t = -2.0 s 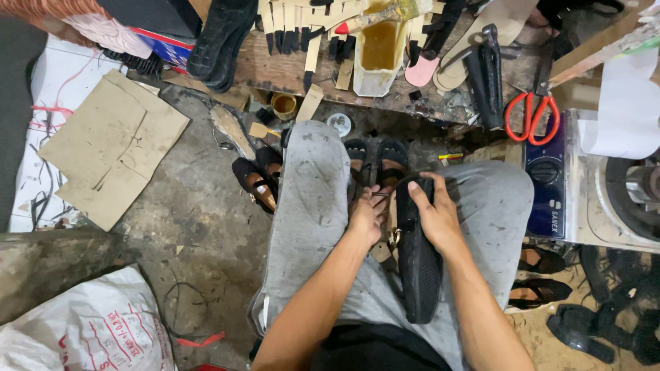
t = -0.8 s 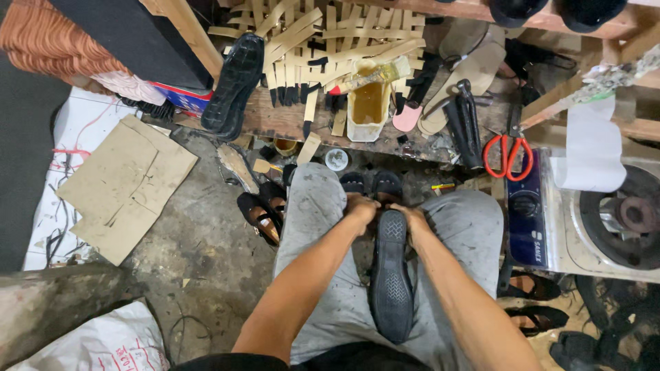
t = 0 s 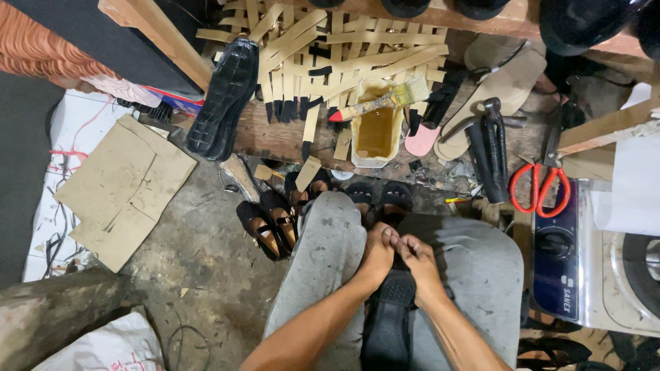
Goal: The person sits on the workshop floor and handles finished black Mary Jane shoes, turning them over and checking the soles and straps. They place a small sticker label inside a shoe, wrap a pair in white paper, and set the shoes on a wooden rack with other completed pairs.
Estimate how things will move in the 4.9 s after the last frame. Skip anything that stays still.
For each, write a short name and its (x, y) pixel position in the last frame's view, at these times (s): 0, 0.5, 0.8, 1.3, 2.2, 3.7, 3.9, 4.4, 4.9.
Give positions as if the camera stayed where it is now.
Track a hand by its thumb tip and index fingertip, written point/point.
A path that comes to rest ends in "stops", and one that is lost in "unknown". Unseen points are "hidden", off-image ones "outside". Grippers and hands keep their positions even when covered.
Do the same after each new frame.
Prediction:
black Mary Jane shoe with gold buckle: (390, 314) (389, 331) (421, 325) (411, 317) (448, 329) (442, 297) (444, 295) (415, 257) (589, 332)
wooden shoe last: hidden (399, 260) (382, 314) stops
left hand: (389, 231)/(393, 238) (393, 234)/(401, 237) (410, 223)/(420, 224) (374, 282)/(370, 219) (385, 361)/(437, 320) (369, 288)/(427, 297) (370, 283)/(422, 298) (391, 313)/(378, 254) (383, 307)/(387, 289)
right hand: (397, 244)/(395, 251) (414, 253)/(407, 250) (430, 279)/(405, 285) (440, 333)/(456, 240) (528, 284)/(574, 221) (544, 312)/(565, 232) (543, 311)/(564, 236) outside/(450, 370) (508, 364)/outside

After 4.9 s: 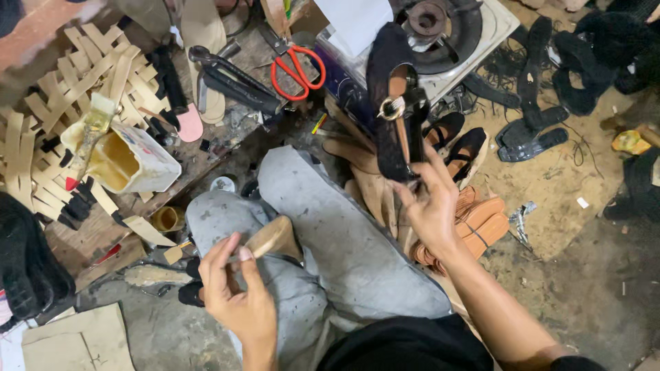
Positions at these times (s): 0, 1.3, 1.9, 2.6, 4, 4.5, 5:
black Mary Jane shoe with gold buckle: (395, 103) (441, 151) stops
wooden shoe last: (272, 239) (289, 238) (373, 195) hidden hidden hidden hidden
black Mary Jane shoe with gold buckle: hidden hidden outside outside outside outside (253, 282)
wooden shoe last: hidden hidden outside outside outside outside (239, 263)
left hand: (245, 251)/(235, 235) (268, 234)/(287, 218) (285, 235)/(288, 223) (228, 272)/(200, 255) unknown
right hand: (393, 182)/(410, 169) (309, 286)/(274, 243) (392, 241)/(403, 176) (395, 168)/(390, 153) outside (515, 14)/outside (367, 255)/(402, 138)

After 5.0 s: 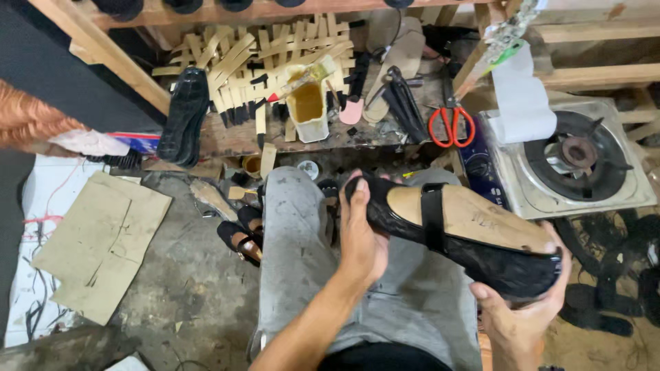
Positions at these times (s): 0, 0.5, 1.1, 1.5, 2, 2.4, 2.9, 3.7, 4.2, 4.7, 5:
black Mary Jane shoe with gold buckle: (454, 237) (392, 255) (377, 253) (382, 258) (378, 264) (369, 246) (364, 244) (367, 248) (377, 251) (408, 268) (325, 250)
wooden shoe last: (474, 218) (362, 239) (351, 252) (355, 271) hidden hidden hidden hidden hidden hidden (368, 292)
left hand: (364, 185)/(364, 168) (334, 226)/(351, 226) (350, 212)/(369, 212) (349, 216)/(364, 211) (352, 199)/(348, 189) (349, 201)/(343, 197) (351, 214)/(356, 218) (356, 213)/(360, 218) (360, 182)/(376, 184) (345, 216)/(370, 197) (285, 221)/(349, 217)
right hand: (477, 285)/(545, 224) (391, 196)/(395, 176) (366, 203)/(378, 187) (348, 213)/(361, 195) (364, 193)/(360, 199) (352, 208)/(354, 217) (358, 218)/(361, 226) (361, 218)/(370, 228) (383, 218)/(366, 240) (441, 310)/(407, 273) (381, 190)/(375, 175)

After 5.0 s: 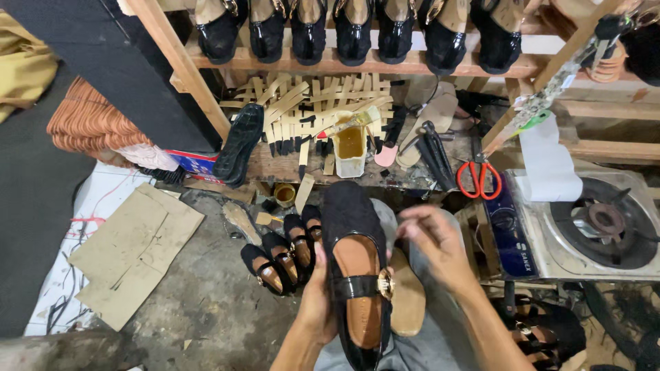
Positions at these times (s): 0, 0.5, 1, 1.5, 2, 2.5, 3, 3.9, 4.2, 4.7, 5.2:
black Mary Jane shoe with gold buckle: (357, 273) (361, 243) (369, 223) (366, 221) (394, 208) (400, 207) (397, 207) (389, 223) (393, 224) (384, 237) (419, 320)
left hand: (317, 246)/(375, 251) (327, 217)/(376, 215) (359, 252)/(374, 226) (369, 251)/(388, 233) (363, 252)/(362, 230) (406, 248)/(401, 240) (403, 244)/(396, 235) (358, 222)/(347, 198) (351, 226)/(348, 201) (380, 261)/(401, 240) (405, 325)/(411, 311)
right hand: (407, 229)/(402, 216) (397, 320)/(395, 270) (391, 304)/(403, 258) (396, 302)/(399, 265) (415, 287)/(419, 252) (415, 288)/(423, 253) (413, 283)/(417, 249) (478, 252)/(440, 243) (462, 256)/(447, 237) (406, 299)/(416, 275) (431, 296)/(448, 277)

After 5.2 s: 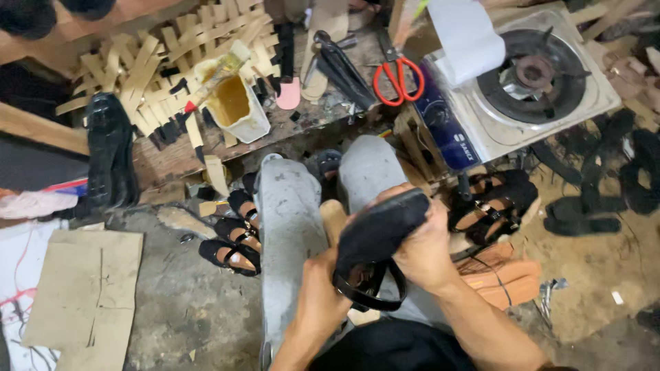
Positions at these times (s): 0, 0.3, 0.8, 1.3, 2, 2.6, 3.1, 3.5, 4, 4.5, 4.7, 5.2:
black Mary Jane shoe with gold buckle: (495, 208) (495, 208) (500, 210) (477, 228) (467, 233) stops
black Mary Jane shoe with gold buckle: (379, 245) (387, 225) (310, 244) (301, 250) (312, 249) (333, 227) stops
black Mary Jane shoe with gold buckle: (490, 185) (490, 185) (490, 185) (490, 185) (495, 197) (561, 205) (413, 153) (394, 142) (390, 143) (324, 173) (325, 174) (286, 146)
black Mary Jane shoe with gold buckle: (503, 227) (503, 227) (513, 227) (504, 232) (486, 248) (486, 248) (486, 248) (486, 248) (486, 248) (486, 248) (486, 248) (488, 243)
left hand: (356, 271)/(357, 255) (375, 262)/(377, 241) (298, 263)/(292, 220) (280, 267)/(280, 236) (285, 265)/(286, 234) (366, 251)/(374, 226) (416, 217)/(370, 157) (410, 210)/(358, 156) (409, 214)/(354, 159) (312, 215)/(370, 185) (316, 208)/(348, 146) (284, 193)/(259, 139)
right hand: (367, 237)/(376, 212) (393, 216)/(409, 179) (472, 229)/(499, 222) (467, 256)/(470, 247) (474, 210)/(488, 212) (582, 297)/(578, 287) (461, 237)/(470, 199) (441, 221)/(446, 175) (430, 222)/(445, 173) (366, 298)/(375, 282) (369, 296)/(379, 282) (436, 238)/(448, 216)

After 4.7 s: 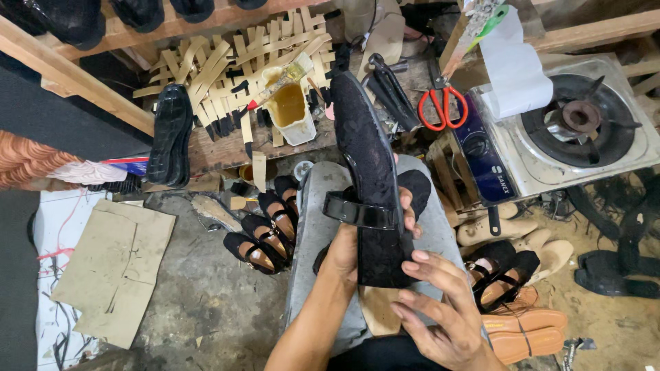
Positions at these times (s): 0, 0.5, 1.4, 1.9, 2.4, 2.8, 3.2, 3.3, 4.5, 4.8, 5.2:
black Mary Jane shoe with gold buckle: (488, 264) (487, 265) (485, 266) (529, 285) (347, 193) (335, 177) (345, 179) (348, 184) (378, 167) (385, 170) (350, 183)
black Mary Jane shoe with gold buckle: (368, 182) (336, 152) (354, 191) stops
black Mary Jane shoe with gold buckle: (508, 280) (511, 279) (515, 278) (571, 281) (435, 245) (415, 224) (461, 202) (464, 197) (481, 178) (481, 189) (466, 185)
left hand: (358, 210)/(391, 161) (325, 195)/(311, 143) (316, 223)/(312, 184) (435, 296)/(439, 251) (336, 235)/(355, 211) (314, 218)/(362, 200) (314, 220)/(370, 201) (304, 212)/(372, 199) (399, 231)/(336, 163) (387, 223)/(347, 166) (317, 185)/(374, 188)
right hand: (392, 304)/(405, 291) (464, 261)/(480, 240) (462, 282)/(466, 289) (556, 342)/(576, 326) (450, 299)/(465, 259) (419, 294)/(432, 273) (479, 269)/(470, 249) (486, 265)/(474, 243) (476, 245)/(479, 227) (481, 244)/(487, 216) (470, 243)/(473, 221)

